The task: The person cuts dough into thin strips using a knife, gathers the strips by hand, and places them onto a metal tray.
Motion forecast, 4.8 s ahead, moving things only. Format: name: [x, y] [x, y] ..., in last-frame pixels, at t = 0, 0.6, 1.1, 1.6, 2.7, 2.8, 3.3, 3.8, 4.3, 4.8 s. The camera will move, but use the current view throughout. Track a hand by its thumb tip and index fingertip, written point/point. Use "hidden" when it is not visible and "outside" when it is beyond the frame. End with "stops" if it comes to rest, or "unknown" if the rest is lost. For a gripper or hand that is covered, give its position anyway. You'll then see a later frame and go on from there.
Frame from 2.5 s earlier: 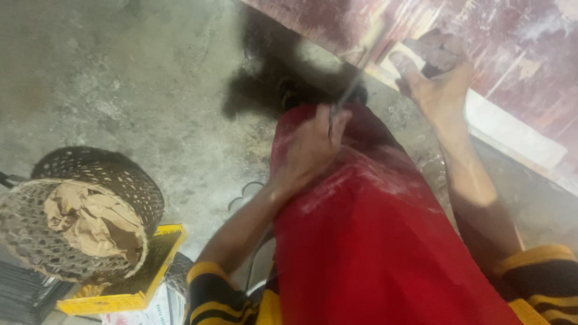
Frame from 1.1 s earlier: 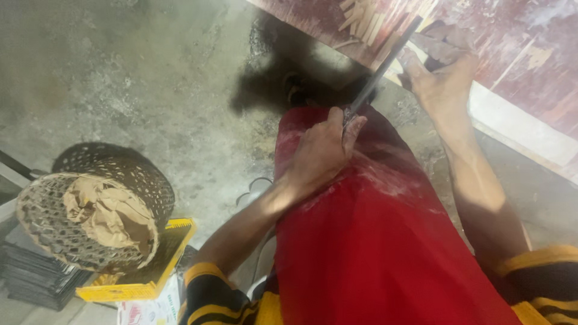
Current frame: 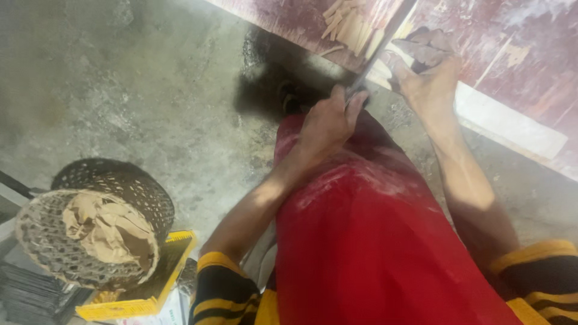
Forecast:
metal knife: [379, 49] [376, 75] [363, 87] [376, 79] [389, 55] [380, 68] [376, 82] [362, 87] [377, 79] [374, 85]
long folded dough slab: [474, 107] [477, 108] [480, 109] [475, 111] [476, 111] [476, 111] [471, 114] stops
left hand: [365, 97]/[346, 103] [358, 122]/[343, 130] [350, 126]/[337, 128] [357, 122]/[340, 128] [373, 100]/[352, 106] [364, 110]/[346, 115] [358, 129]/[341, 136] [346, 127]/[331, 129] [359, 124]/[344, 129] [353, 132]/[342, 142]
right hand: [384, 56]/[391, 44] [397, 57]/[405, 51] [393, 62]/[400, 49] [391, 59]/[398, 53] [396, 65]/[401, 53] [393, 63]/[398, 52] [396, 70]/[401, 52] [389, 71]/[397, 61] [389, 69]/[399, 59] [395, 69]/[401, 59]

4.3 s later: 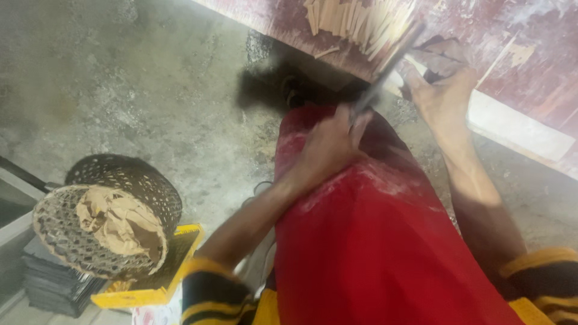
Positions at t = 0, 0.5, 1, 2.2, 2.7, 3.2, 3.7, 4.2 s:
metal knife: [384, 74] [381, 80] [396, 58] [371, 83] [400, 66] [390, 87] [401, 62] [401, 82]
long folded dough slab: [481, 111] [485, 112] [484, 112] [488, 116] [492, 115] [489, 117] [486, 113] [495, 117]
left hand: [366, 121]/[351, 126] [360, 129]/[349, 139] [381, 103]/[361, 108] [353, 134]/[341, 140] [379, 109]/[361, 115] [366, 132]/[352, 139] [383, 105]/[364, 111] [378, 126]/[362, 136]
right hand: [397, 62]/[407, 52] [403, 63]/[409, 52] [398, 65]/[407, 54] [409, 68]/[419, 58] [412, 68]/[425, 62] [404, 71]/[414, 60] [407, 74]/[415, 62] [415, 72]/[422, 60]

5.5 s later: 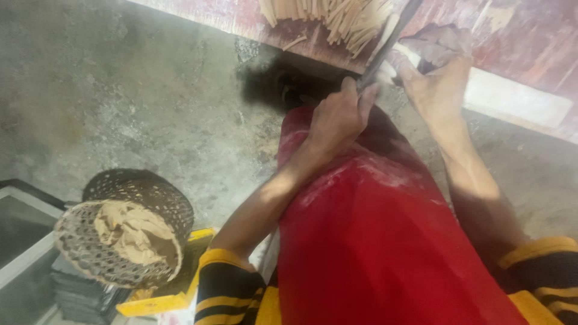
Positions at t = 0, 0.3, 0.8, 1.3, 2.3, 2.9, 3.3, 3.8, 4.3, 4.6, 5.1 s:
metal knife: [387, 47] [372, 67] [393, 41] [386, 56] [379, 61] [364, 71] [384, 55] [382, 66] [365, 77] [379, 73] [369, 77]
long folded dough slab: [479, 91] [489, 80] [479, 87] [487, 76] [477, 81] [465, 90] [470, 89] [470, 89] [468, 93] [467, 93] [470, 99]
left hand: [376, 89]/[355, 97] [351, 122]/[339, 130] [378, 92]/[359, 97] [367, 115]/[349, 124] [364, 121]/[345, 129] [349, 123]/[342, 136] [370, 103]/[353, 113] [363, 122]/[347, 131] [361, 112]/[343, 112] [363, 123]/[346, 131] [363, 110]/[346, 114]

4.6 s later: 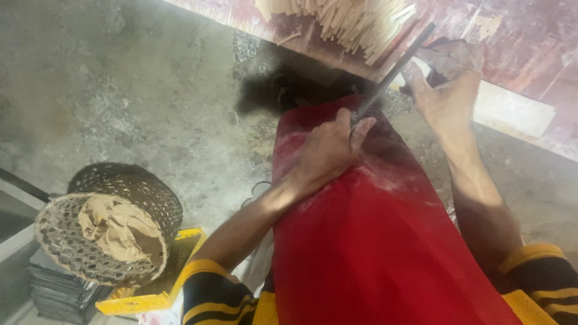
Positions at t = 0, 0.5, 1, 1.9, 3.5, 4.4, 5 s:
metal knife: [390, 77] [381, 80] [381, 75] [375, 67] outside stops
long folded dough slab: [481, 101] [484, 106] [472, 99] [461, 108] [561, 224] stops
bunch of thin dough strips: [343, 18] [343, 18] [343, 18] [343, 18] [369, 20] outside outside
left hand: [365, 124]/[348, 131] [366, 111]/[348, 114] [367, 114]/[349, 124] [372, 99]/[350, 107] [295, 27]/[282, 30] outside outside
right hand: [403, 65]/[413, 52] [400, 68]/[407, 53] [401, 68]/[404, 56] [400, 72]/[400, 58] [381, 55]/outside outside outside

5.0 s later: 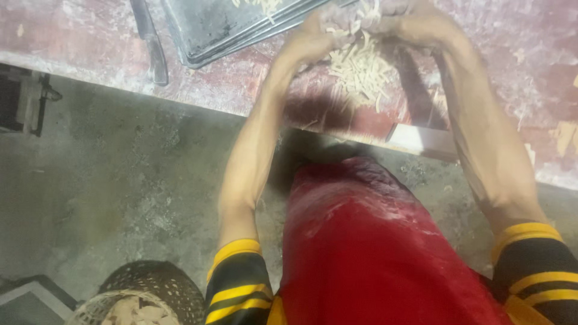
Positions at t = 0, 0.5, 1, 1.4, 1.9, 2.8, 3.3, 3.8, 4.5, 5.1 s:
bunch of thin dough strips: [359, 60] [375, 64] [354, 70] [346, 64] [363, 71] [359, 68] [345, 73] [357, 69] [386, 82] [386, 82]
left hand: [346, 43]/[347, 22] [357, 61]/[362, 38] [359, 72]/[358, 49] [321, 59]/[316, 66] [337, 65]/[346, 31] [353, 70]/[347, 78] [341, 65]/[339, 39] [328, 44]/[318, 29] [257, 111]/[233, 94] [321, 47]/[299, 7]
right hand: [379, 28]/[380, 30] [392, 36]/[386, 26] [344, 71]/[356, 40] [379, 41]/[380, 44] [393, 53]/[392, 32] [383, 60]/[383, 55] [337, 59]/[338, 44] [374, 31]/[390, 10] [332, 76]/[329, 64] [462, 79]/[471, 63]

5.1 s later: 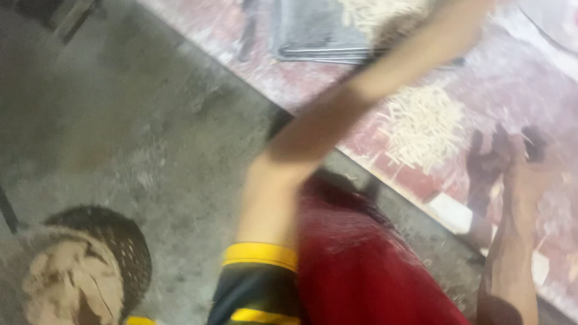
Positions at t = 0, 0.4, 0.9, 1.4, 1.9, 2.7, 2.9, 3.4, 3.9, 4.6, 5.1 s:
metal knife: [249, 20] [249, 20] [249, 20] [249, 20] [249, 20] [249, 20] [249, 20] [249, 20] hidden hidden [241, 41]
long folded dough slab: [479, 230] [479, 230] [479, 230] [479, 230] [479, 230] [510, 223] [507, 225] [510, 215] [507, 207] [507, 206] [530, 217]
left hand: [407, 58]/[408, 10] [380, 55]/[388, 12] [399, 33]/[404, 5] outside [251, 45]/[234, 31] [454, 216]/[477, 185] [455, 200]/[476, 185] [444, 187]/[459, 178] [413, 147]/[425, 112] [230, 23]/[217, 16] [251, 65]/[245, 56]
right hand: [514, 148]/[529, 138] [553, 165]/[572, 158] outside [562, 259]/[572, 258] outside [479, 237]/[492, 214] [477, 237]/[497, 212] [486, 233]/[505, 208] [465, 212]/[489, 177] [480, 211]/[503, 192] [466, 202]/[487, 174]

